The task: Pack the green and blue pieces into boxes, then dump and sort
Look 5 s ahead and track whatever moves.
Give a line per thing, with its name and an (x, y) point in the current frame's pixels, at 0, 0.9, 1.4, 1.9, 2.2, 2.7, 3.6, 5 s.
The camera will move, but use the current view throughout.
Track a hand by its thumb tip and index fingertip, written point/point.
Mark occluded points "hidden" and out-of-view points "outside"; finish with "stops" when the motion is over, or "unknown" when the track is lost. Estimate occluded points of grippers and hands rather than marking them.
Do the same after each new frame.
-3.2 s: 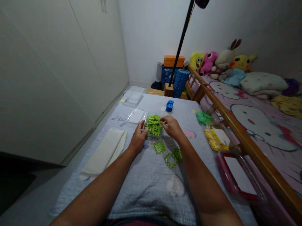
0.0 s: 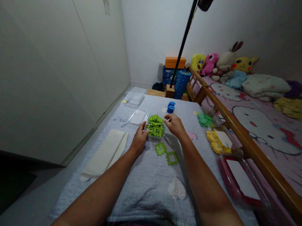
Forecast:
lime green toothed square piece: (160, 149) (160, 152) (153, 129) (151, 129) (152, 129) hidden hidden hidden
lime green square frame piece: (172, 158) (172, 158) (172, 158) (172, 158) (172, 158) (173, 160) (162, 121) hidden
right hand: (165, 121)/(163, 120) (167, 149)/(166, 149) (159, 125)/(158, 126) (155, 129)/(153, 126) (156, 129)/(154, 125) (174, 150)/(172, 148) (166, 121)/(166, 120) (155, 121)/(155, 116)

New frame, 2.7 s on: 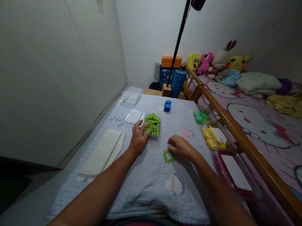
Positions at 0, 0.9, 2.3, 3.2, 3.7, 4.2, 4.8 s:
lime green square frame piece: (169, 156) (158, 119) hidden hidden hidden hidden hidden
left hand: (148, 130)/(149, 124) (148, 130)/(149, 124) (148, 130)/(146, 122) (145, 127)/(143, 121) (143, 127)/(143, 121) (143, 127)/(144, 121) (145, 128)/(144, 121)
right hand: (170, 147)/(169, 146) (163, 119)/(162, 119) (152, 119)/(152, 114) (150, 127)/(152, 125) (155, 120)/(155, 120) (154, 126)/(152, 122) (151, 125)/(152, 120)

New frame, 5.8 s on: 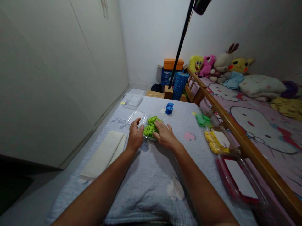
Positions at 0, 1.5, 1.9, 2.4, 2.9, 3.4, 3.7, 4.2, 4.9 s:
clear lid with white label: (136, 118) (130, 114) (143, 112) (154, 121) (156, 121) (165, 116) (166, 115) (161, 115) (154, 124)
left hand: (142, 125)/(140, 119) (120, 112)/(121, 106) (130, 114)/(132, 107) (143, 121)/(144, 117) (145, 120)/(146, 117) (163, 134)/(165, 127) (162, 134)/(167, 129) (150, 125)/(147, 121) (143, 125)/(142, 125)
right hand: (154, 133)/(153, 122) (151, 130)/(150, 122) (158, 125)/(158, 120) (162, 125)/(162, 123) (166, 124)/(165, 121) (170, 121)/(171, 118) (169, 121)/(170, 117) (169, 123)/(172, 122) (161, 129)/(164, 126)

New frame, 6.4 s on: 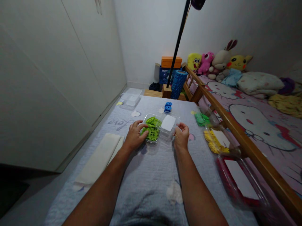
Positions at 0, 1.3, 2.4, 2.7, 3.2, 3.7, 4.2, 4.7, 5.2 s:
clear lid with white label: (168, 124) (175, 129) stops
left hand: (147, 131)/(148, 128) (147, 130)/(146, 128) (144, 128)/(144, 123) (144, 129)/(145, 123) unknown
right hand: (176, 128)/(180, 124) (156, 134)/(156, 133) (146, 132)/(150, 121) (146, 134)/(150, 121) (146, 129)/(149, 121) (145, 132)/(150, 121) (152, 129)/(151, 122) (154, 132)/(154, 123) (156, 132)/(155, 126)

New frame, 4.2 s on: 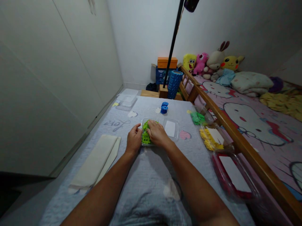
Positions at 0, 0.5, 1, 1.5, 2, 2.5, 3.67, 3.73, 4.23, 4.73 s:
clear lid with white label: (170, 129) (170, 129) (170, 129) (170, 129) (170, 129) (170, 128) (161, 123) (154, 127) (151, 129) (151, 129)
left hand: (142, 129)/(142, 125) (143, 129)/(142, 124) (142, 128)/(142, 125) (146, 131)/(142, 123) (150, 135)/(150, 125) (152, 135)/(155, 128) (140, 124)/(141, 123) (139, 123)/(142, 125) (145, 128)/(142, 124) (146, 128)/(144, 125)
right hand: (148, 129)/(147, 122) (151, 132)/(150, 122) (152, 131)/(152, 126) (154, 132)/(152, 131) (156, 132)/(153, 132) (177, 131)/(179, 127) (172, 131)/(170, 125) (168, 132)/(164, 126) (161, 133)/(161, 128) (160, 133)/(162, 127)

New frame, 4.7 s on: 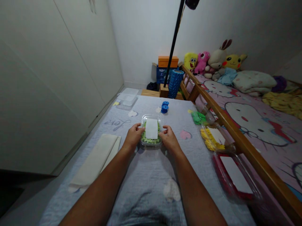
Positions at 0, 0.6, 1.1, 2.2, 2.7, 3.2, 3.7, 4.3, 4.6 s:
clear plastic box of lime green pieces: (151, 134) (154, 134) (171, 130) (179, 118) (179, 115) (179, 105) (179, 102) stops
clear lid with white label: (151, 129) (154, 129) (172, 125) (181, 114) (180, 111) (180, 101) (180, 98) stops
left hand: (146, 127)/(144, 125) (149, 131)/(146, 127) (166, 127)/(162, 122) (178, 115)/(173, 112) (166, 119)/(162, 115) (162, 129)/(161, 122) (162, 130)/(162, 124) stops
right hand: (160, 133)/(162, 127) (162, 133)/(163, 128) (180, 126)/(180, 127) (183, 127)/(181, 122) (183, 121)/(181, 120) (183, 108)/(181, 108) (183, 104)/(181, 104) (184, 106)/(181, 104) (180, 104)/(182, 103)

